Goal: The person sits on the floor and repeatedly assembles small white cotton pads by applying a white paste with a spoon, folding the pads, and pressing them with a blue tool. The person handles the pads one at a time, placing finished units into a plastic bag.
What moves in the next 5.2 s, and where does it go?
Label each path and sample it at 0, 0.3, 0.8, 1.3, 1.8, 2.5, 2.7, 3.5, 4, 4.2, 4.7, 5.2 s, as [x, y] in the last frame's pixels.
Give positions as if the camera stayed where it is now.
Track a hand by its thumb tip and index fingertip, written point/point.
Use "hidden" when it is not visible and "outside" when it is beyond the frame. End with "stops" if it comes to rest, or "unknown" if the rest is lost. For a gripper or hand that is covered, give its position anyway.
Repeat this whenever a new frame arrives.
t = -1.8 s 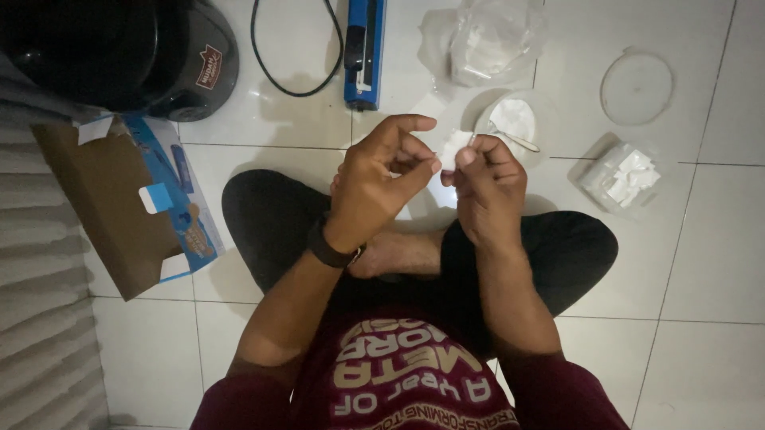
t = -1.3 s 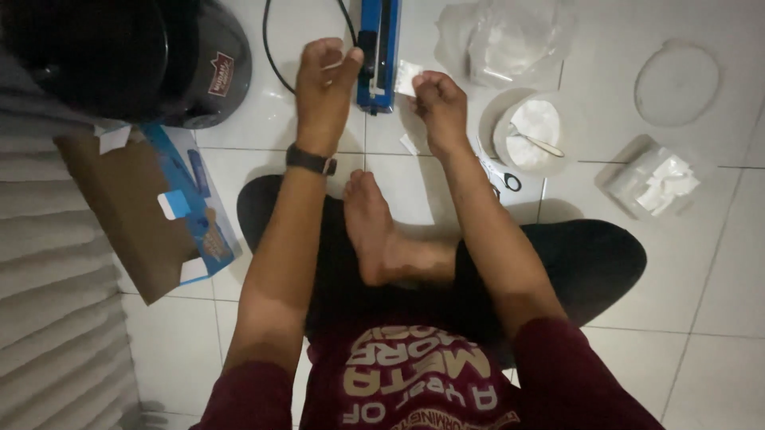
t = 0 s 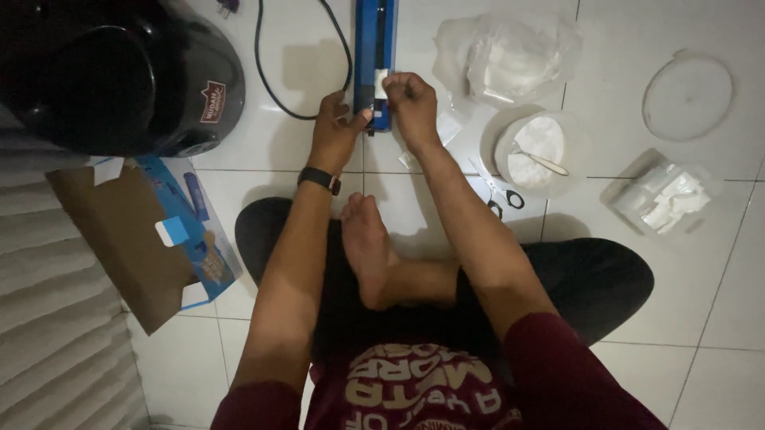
small white filled sachet: [384, 84] [386, 79] [453, 169] [496, 323] [506, 424] [685, 238] hidden hidden hidden hidden hidden hidden
small empty clear plastic pouch: hidden hidden hidden hidden hidden hidden hidden [416, 136] [425, 142] [429, 148] [445, 156] [460, 140]
left hand: [369, 109]/[342, 93] [319, 86]/[342, 84] [445, 177]/[444, 165] [481, 343]/[497, 328] outside [489, 329]/[493, 297] [458, 216]/[456, 189] [406, 152]/[400, 139] [423, 146]/[422, 120] [426, 145]/[429, 135] [430, 152]/[428, 127] [446, 134]/[451, 122]
right hand: [390, 85]/[383, 82] [399, 79]/[393, 81] [468, 167]/[465, 166] [514, 308]/[514, 282] [517, 394]/[519, 366] [688, 245]/[699, 239] [682, 236]/[703, 228] [431, 129]/[423, 122] [438, 150]/[432, 145] [439, 155]/[434, 156] [451, 150]/[444, 142] [461, 132]/[459, 125]

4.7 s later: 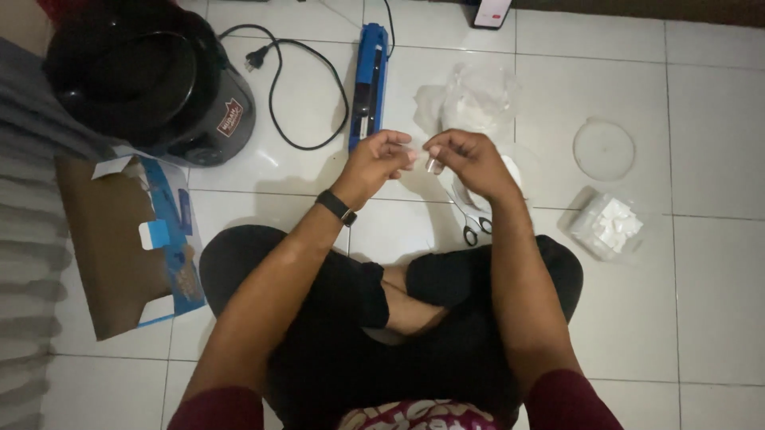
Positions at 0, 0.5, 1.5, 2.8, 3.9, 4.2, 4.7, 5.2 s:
small empty clear plastic pouch: [427, 160] [438, 150] [426, 147] [428, 141] [431, 145] stops
left hand: [414, 157]/[411, 140] [427, 142]/[429, 138] [422, 150]/[425, 138] [428, 146]/[426, 128] [426, 138]/[426, 125] [425, 141]/[428, 134] [426, 142]/[430, 137] [431, 148]/[432, 138]
right hand: [432, 150]/[426, 146] [438, 144]/[436, 139] [429, 157]/[431, 132] [437, 140]/[441, 136] [435, 143]/[436, 141] [432, 146]/[435, 149] [438, 148]/[442, 145] [439, 141]/[442, 142]

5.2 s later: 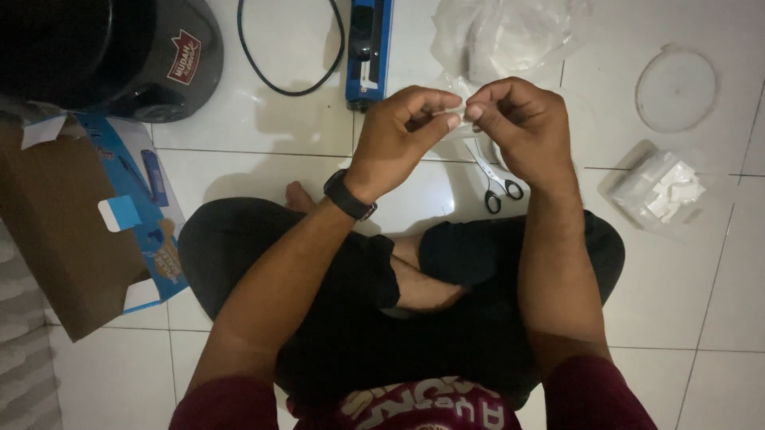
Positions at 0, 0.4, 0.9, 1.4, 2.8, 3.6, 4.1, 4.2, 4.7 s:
left hand: [457, 119]/[460, 102] [453, 116]/[460, 102] [458, 119]/[463, 112] [456, 116]/[460, 113] [455, 116]/[459, 114] [453, 113]/[459, 110] [454, 116]/[458, 114] [454, 119]/[456, 116] [445, 130]/[449, 130]
right hand: [469, 106]/[473, 108] [481, 101]/[484, 104] [473, 109]/[476, 113] [482, 106]/[472, 109] [472, 103]/[476, 113] [468, 118]/[470, 108] [466, 110]/[470, 117] [465, 112]/[470, 119] [464, 123]/[466, 126]

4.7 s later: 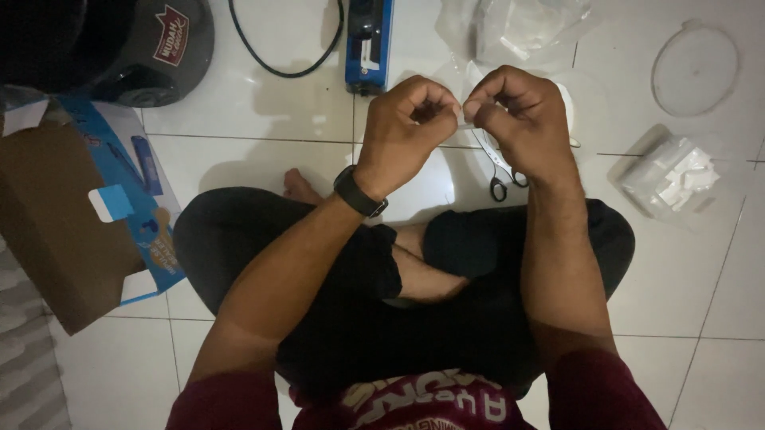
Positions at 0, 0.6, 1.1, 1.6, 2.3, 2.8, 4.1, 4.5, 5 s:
small empty clear plastic pouch: [461, 117] [501, 116] [462, 118] [462, 118] [452, 99] [453, 109] [458, 104] [453, 89] [460, 97]
left hand: [452, 115]/[456, 116] [436, 101]/[441, 92] [453, 115]/[456, 118] [445, 120]/[451, 119] [436, 98]/[437, 100] [447, 105]/[449, 103] [443, 103]/[446, 102] [427, 87]/[433, 92] [440, 102]/[443, 104]
right hand: [472, 108]/[474, 111] [512, 93]/[516, 93] [470, 110]/[468, 115] [477, 109]/[473, 116] [472, 112]/[463, 77] [460, 100]/[461, 104] [481, 110]/[478, 107] [485, 112]/[480, 113] [475, 109]/[479, 108]

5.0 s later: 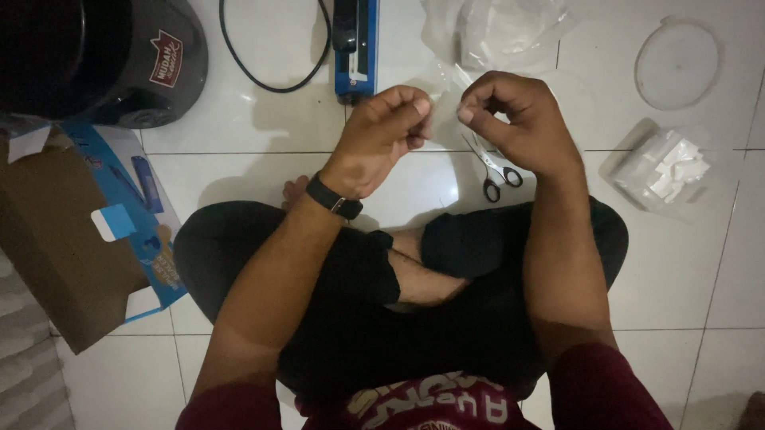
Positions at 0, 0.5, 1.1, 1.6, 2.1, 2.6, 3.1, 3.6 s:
small empty clear plastic pouch: [445, 102] [442, 118] [446, 118] [451, 113] [445, 110] [437, 116] [440, 120] [443, 127]
left hand: [425, 108]/[428, 110] [433, 113]/[436, 117] [433, 115]/[437, 113] [437, 113]/[441, 113] [416, 99]/[417, 99] [432, 113]/[434, 115] [426, 107]/[427, 100] [436, 120]/[435, 114]
right hand: [459, 112]/[464, 112] [447, 109]/[454, 106] [446, 105]/[461, 99] [454, 110]/[468, 100] [481, 123]/[470, 106] [441, 106]/[442, 111] [442, 101]/[446, 109] [443, 106]/[442, 114]

